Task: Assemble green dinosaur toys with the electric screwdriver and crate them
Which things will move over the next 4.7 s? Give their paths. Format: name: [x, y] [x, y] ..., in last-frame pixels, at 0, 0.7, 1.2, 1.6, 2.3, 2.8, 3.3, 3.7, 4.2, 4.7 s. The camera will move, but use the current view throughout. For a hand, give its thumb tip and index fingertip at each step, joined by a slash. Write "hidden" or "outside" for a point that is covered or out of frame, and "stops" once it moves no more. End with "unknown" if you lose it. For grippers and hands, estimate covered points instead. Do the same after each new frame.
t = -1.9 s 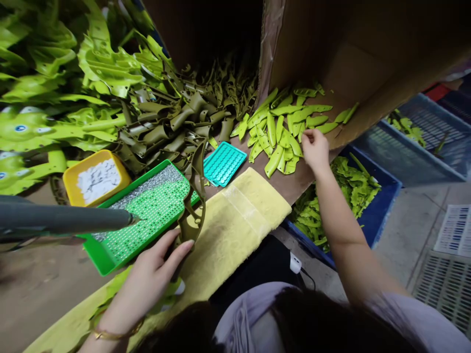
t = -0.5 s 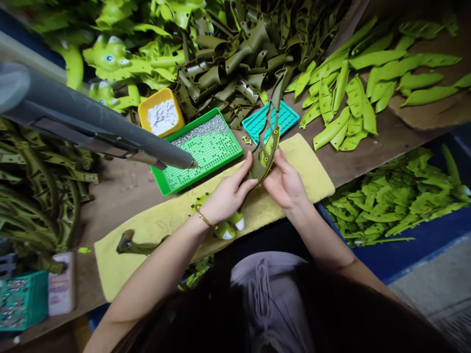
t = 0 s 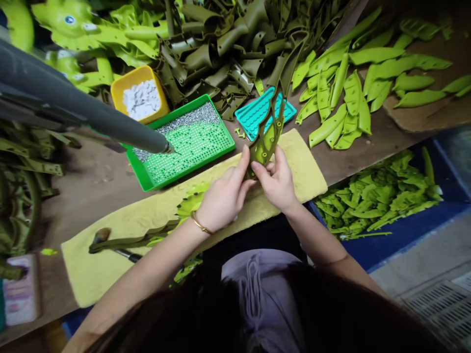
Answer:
green dinosaur toy bow: [197, 204] [173, 218] [175, 217] [178, 214] [182, 210] [183, 213] [187, 215] [192, 217] [198, 219] [215, 217]
lime green lower shell piece: [268, 137] [260, 178] [257, 176] [255, 177] [261, 170] [260, 174] hidden hidden hidden hidden
lime green upper shell piece: hidden hidden hidden hidden [288, 149] [269, 163] [257, 188] [253, 185] [259, 165] [262, 167]
left hand: [250, 183]/[247, 149] [239, 205]/[241, 192] [239, 203]/[246, 192] [239, 202]/[246, 192] [248, 195]/[251, 184] [248, 197]/[251, 187] [249, 177]/[249, 187] [253, 185]/[248, 189] [256, 196]/[247, 184] [258, 195]/[244, 181]
right hand: [253, 165]/[260, 147] [286, 68]/[280, 62] [236, 92]/[233, 93] [326, 50]/[322, 54] [293, 151]/[294, 121] [275, 175]/[269, 161] [258, 199]/[249, 179] [255, 193]/[244, 178] [263, 175]/[260, 162] [253, 181]/[248, 181]

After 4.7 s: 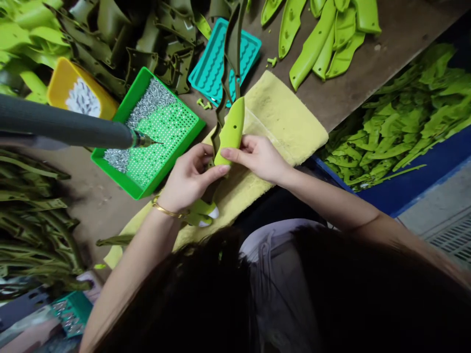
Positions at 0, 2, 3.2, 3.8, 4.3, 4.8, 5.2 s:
green dinosaur toy bow: [193, 206] [154, 223] [151, 220] [155, 216] stops
lime green upper shell piece: [232, 131] [211, 171] [210, 167] [201, 166] [196, 170] stops
gray electric screwdriver: [55, 126] outside [234, 102] outside [119, 22] [110, 30] [76, 24]
left hand: [236, 167]/[219, 157] [206, 195]/[200, 179] [207, 190]/[200, 176] [194, 190]/[196, 182] [189, 194]/[187, 189] stops
right hand: [220, 153]/[226, 154] outside [150, 176]/[126, 135] [57, 97]/[23, 35] [44, 112]/[3, 54] [27, 130]/[10, 80] outside

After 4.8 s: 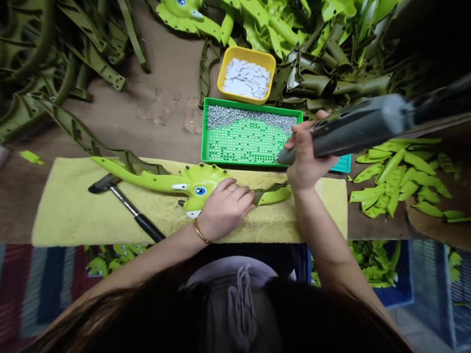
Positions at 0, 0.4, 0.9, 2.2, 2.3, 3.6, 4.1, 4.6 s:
green dinosaur toy bow: [204, 187] [203, 188] [205, 185] [208, 184] [208, 184] [209, 186] [221, 186] [226, 188]
gray electric screwdriver: [344, 130] [355, 133] [332, 241] [334, 137] [386, 149] [323, 129] [317, 235] [333, 196]
left hand: [254, 201]/[253, 196] [254, 202]/[253, 196] [255, 201]/[252, 198] [258, 202]/[254, 196] [258, 202]/[255, 196] [199, 206]/[190, 198] [215, 204]/[203, 202] [219, 206]/[208, 203]
right hand: [304, 135]/[320, 116] [308, 139]/[332, 115] [282, 234]/[306, 200] [300, 139]/[320, 114] [316, 154]/[339, 123] [283, 135]/[301, 112] [262, 243]/[284, 192] [303, 185]/[324, 142]

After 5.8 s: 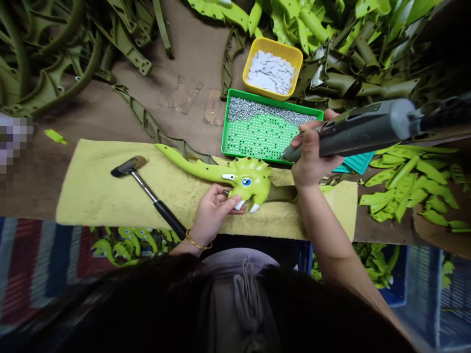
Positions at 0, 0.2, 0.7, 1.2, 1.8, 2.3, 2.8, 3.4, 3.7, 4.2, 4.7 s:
lime green upper shell piece: [325, 188] [325, 188] hidden hidden [316, 184] hidden hidden [318, 192] [318, 190] [316, 201] [310, 206]
gray electric screwdriver: [353, 132] [347, 129] [356, 162] [347, 131] [338, 126] [316, 182] [280, 270] [337, 130] [333, 128] [290, 158] [279, 143]
left hand: [244, 196]/[230, 194] [243, 195]/[229, 193] [243, 195]/[230, 194] [241, 193]/[228, 194] [243, 195]/[231, 194] [248, 209]/[231, 193] [246, 208]/[230, 195] [250, 210]/[232, 190] [248, 206]/[234, 192] stops
right hand: [309, 134]/[329, 113] [303, 132]/[320, 114] [302, 175]/[325, 137] [312, 141]/[334, 111] [289, 132]/[304, 113] unknown

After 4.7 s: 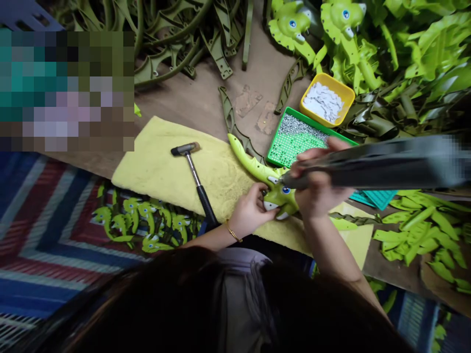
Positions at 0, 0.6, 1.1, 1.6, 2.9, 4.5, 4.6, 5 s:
green dinosaur toy bow: [284, 194] [288, 190] [277, 190] [271, 193] [288, 192] [295, 206] [282, 210] [129, 205]
lime green upper shell piece: [342, 225] [344, 222] [345, 221] [343, 221] [351, 224] hidden hidden [259, 163]
gray electric screwdriver: [375, 166] [376, 147] [363, 136] [314, 137] [365, 139] outside stops
left hand: [279, 210]/[269, 192] [279, 211]/[271, 195] [281, 210]/[276, 197] [279, 208]/[276, 196] [246, 154]/[234, 143] [271, 195]/[276, 187] [255, 195]/[264, 192] [101, 225]/[101, 195]
right hand: [317, 174]/[335, 138] [332, 145]/[345, 129] [296, 155]/[306, 118] [253, 156]/[264, 141] [324, 134]/[333, 125] [338, 90]/[330, 87] [322, 92]/[319, 89] [319, 95]/[315, 97]

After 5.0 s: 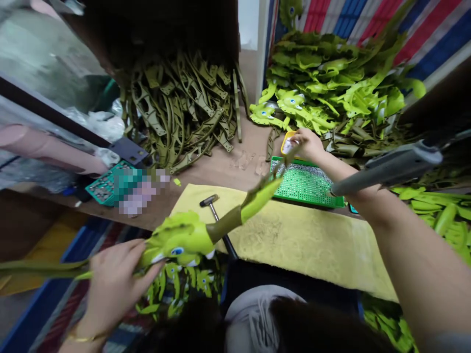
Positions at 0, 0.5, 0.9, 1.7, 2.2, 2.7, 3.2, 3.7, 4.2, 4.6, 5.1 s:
green dinosaur toy bow: [180, 243] [221, 203] [245, 201] [186, 234] [176, 295] [176, 292] [203, 262] [205, 261] [131, 313] [164, 302] hidden
lime green upper shell piece: [261, 198] [248, 137] [268, 141] [192, 159] [211, 222] [213, 215] [218, 202] [247, 211] [89, 288] hidden hidden
small black-handled hammer: [220, 226] [220, 226] [220, 226] [220, 229] [232, 216] [230, 249] [218, 270] [233, 254] [245, 241] [255, 242] [232, 224]
left hand: [165, 260]/[168, 237] [221, 236]/[217, 239] [240, 229]/[246, 235] [182, 267]/[183, 270] [167, 327]/[149, 343] [167, 322]/[143, 344] [200, 288]/[190, 301] [196, 284]/[186, 278] [158, 320]/[146, 329] [183, 304]/[177, 307] unknown
right hand: [293, 143]/[292, 144] [424, 155]/[384, 147] [263, 225]/[268, 221] [220, 250]/[224, 233] [245, 232]/[238, 214] [252, 265]/[240, 248] [253, 286]/[230, 274] unknown

